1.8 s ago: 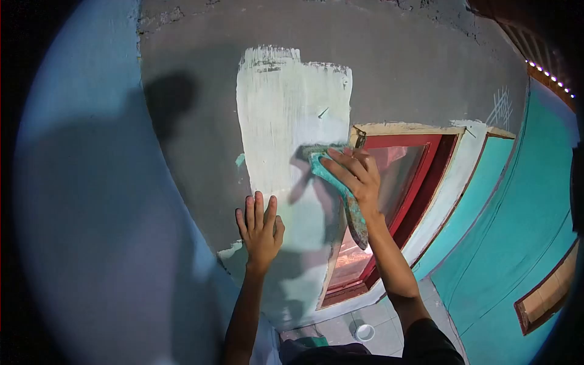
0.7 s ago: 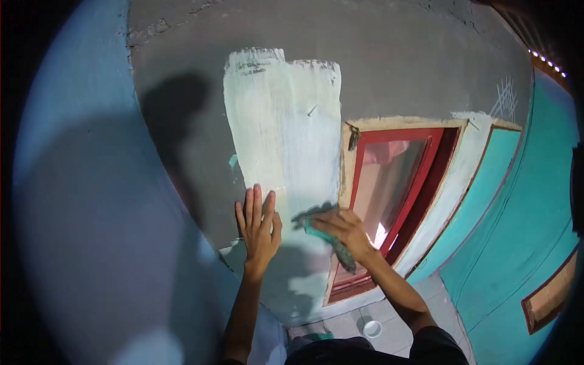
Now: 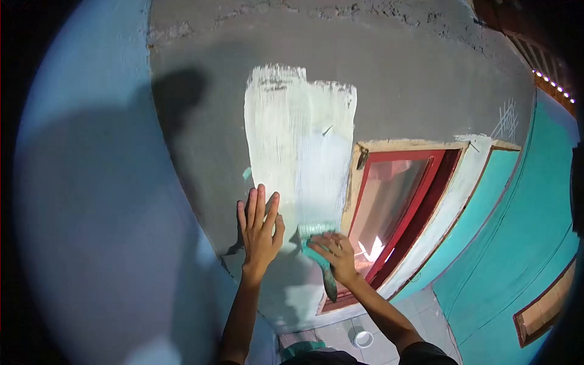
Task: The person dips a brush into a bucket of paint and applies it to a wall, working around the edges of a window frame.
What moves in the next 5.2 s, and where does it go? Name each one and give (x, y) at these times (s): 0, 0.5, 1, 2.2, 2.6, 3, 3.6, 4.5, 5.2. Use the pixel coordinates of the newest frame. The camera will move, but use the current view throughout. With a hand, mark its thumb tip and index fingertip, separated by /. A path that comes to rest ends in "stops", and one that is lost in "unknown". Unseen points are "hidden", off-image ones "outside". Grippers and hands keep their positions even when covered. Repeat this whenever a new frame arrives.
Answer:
wide teal paintbrush: (320, 258) (330, 231) (324, 258) (329, 288) (340, 264) (325, 296) (335, 215) (325, 253) (323, 276)
left hand: (276, 216)/(276, 191) (281, 227)/(278, 208) (280, 231)/(276, 211) (280, 242)/(273, 223) unknown
right hand: (321, 254)/(310, 241) (330, 224)/(315, 214) (323, 250)/(313, 240) (328, 286)/(320, 274) (336, 259)/(331, 246) (326, 293)/(317, 283) (333, 210)/(321, 190) (324, 249)/(314, 236) (323, 270)/(313, 259)

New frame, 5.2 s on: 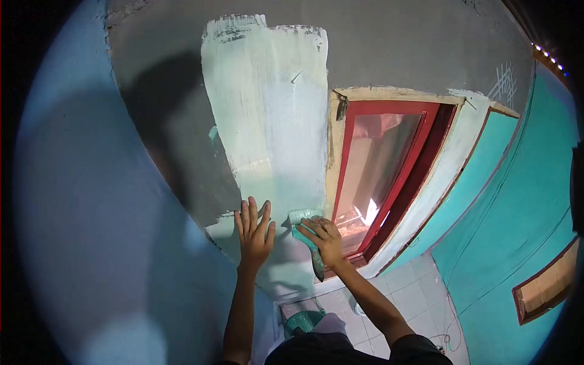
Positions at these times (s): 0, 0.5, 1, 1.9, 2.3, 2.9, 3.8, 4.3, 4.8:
wide teal paintbrush: (310, 242) (314, 258) (313, 232) (315, 237) (311, 211) (317, 215) (315, 213) (309, 149) (310, 246)
left hand: (272, 222)/(267, 201) (277, 236)/(272, 217) (279, 236)/(271, 216) (269, 232)/(264, 209) (270, 213)/(265, 188) (264, 218)/(265, 197) (260, 215)/(264, 195) (260, 188)/(262, 165) (262, 234)/(267, 213)
right hand: (311, 235)/(299, 224) (314, 256)/(304, 246) (312, 223)/(305, 212) (316, 230)/(304, 218) (313, 206)/(299, 192) (314, 206)/(306, 191) (312, 210)/(300, 195) (305, 145)/(298, 124) (311, 239)/(302, 231)

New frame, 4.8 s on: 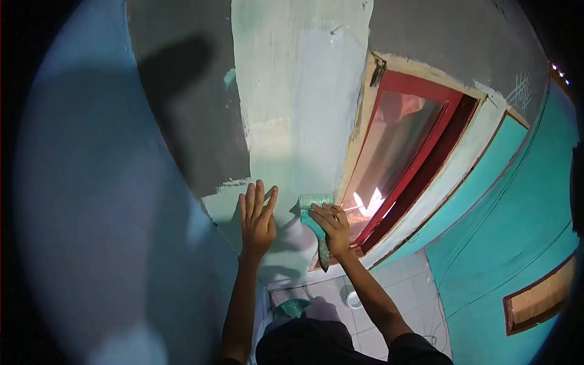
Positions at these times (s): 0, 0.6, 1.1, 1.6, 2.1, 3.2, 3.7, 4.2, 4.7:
wide teal paintbrush: (318, 228) (346, 261) (403, 289) (420, 284) (428, 268) (409, 301) (400, 287) (381, 293) (364, 299)
left hand: (266, 210)/(274, 186) (310, 247)/(310, 226) (355, 271)/(363, 260) (391, 262)/(397, 254) (403, 258)/(405, 250) (389, 314)/(386, 310) (391, 303)/(386, 301) (385, 311)/(379, 311) (367, 309)/(360, 308)
right hand: (319, 221)/(311, 210) (346, 258)/(343, 245) (402, 287)/(405, 277) (420, 281)/(423, 273) (425, 265)/(428, 257) (408, 301)/(407, 297) (401, 286)/(396, 287) (381, 292)/(376, 293) (365, 298)/(361, 300)

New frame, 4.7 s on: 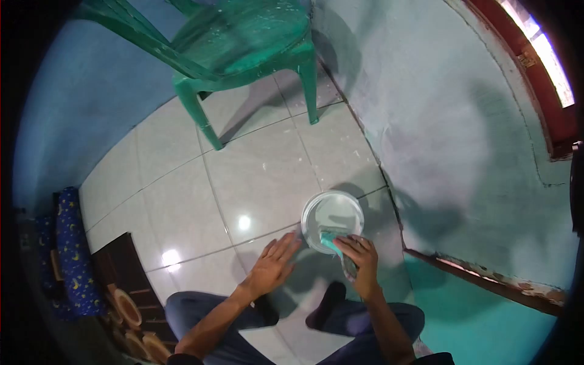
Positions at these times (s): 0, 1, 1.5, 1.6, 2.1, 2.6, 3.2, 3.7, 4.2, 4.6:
wide teal paintbrush: (339, 250) (331, 233) (330, 233) (330, 232) (341, 243) (332, 246) (334, 237) (339, 242) stops
right hand: (344, 253)/(335, 238) (333, 234)/(329, 225) (331, 234)/(326, 225) (332, 235)/(327, 225) (340, 245)/(338, 237) (334, 245)/(329, 235) (335, 241)/(329, 228) (338, 239)/(335, 229) stops

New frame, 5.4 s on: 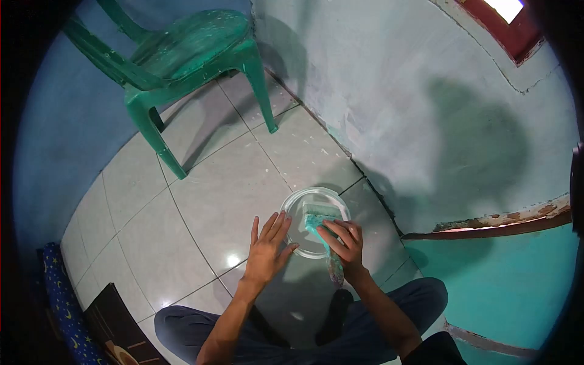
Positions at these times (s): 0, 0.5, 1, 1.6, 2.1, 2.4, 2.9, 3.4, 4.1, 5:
wide teal paintbrush: (327, 237) (328, 237) (330, 237) (442, 194) hidden hidden hidden hidden hidden hidden
left hand: (295, 245)/(288, 215) (296, 243)/(287, 216) (299, 236)/(290, 210) (310, 184)/(299, 152) unknown
right hand: (325, 238)/(318, 224) (329, 239)/(321, 225) (334, 240)/(326, 225) (427, 195)/(438, 172) unknown

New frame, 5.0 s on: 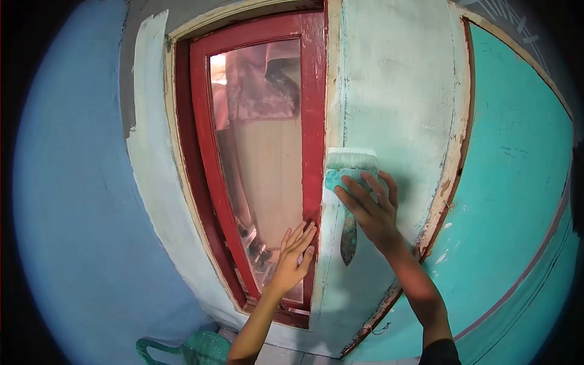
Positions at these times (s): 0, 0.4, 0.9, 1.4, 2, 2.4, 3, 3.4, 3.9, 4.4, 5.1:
wide teal paintbrush: (350, 194) (350, 229) (346, 202) (346, 207) (346, 218) (344, 227) (342, 241) (339, 257) (343, 244) (346, 221) (337, 276)
right hand: (348, 197)/(340, 188) (344, 231)/(338, 225) (342, 201)/(336, 193) (344, 208)/(336, 198) (343, 218)/(336, 210) (342, 228)/(334, 220) (340, 243)/(332, 235) (337, 259)/(330, 251) (337, 246)/(332, 239) (345, 224)/(336, 214) (334, 276)/(328, 269)

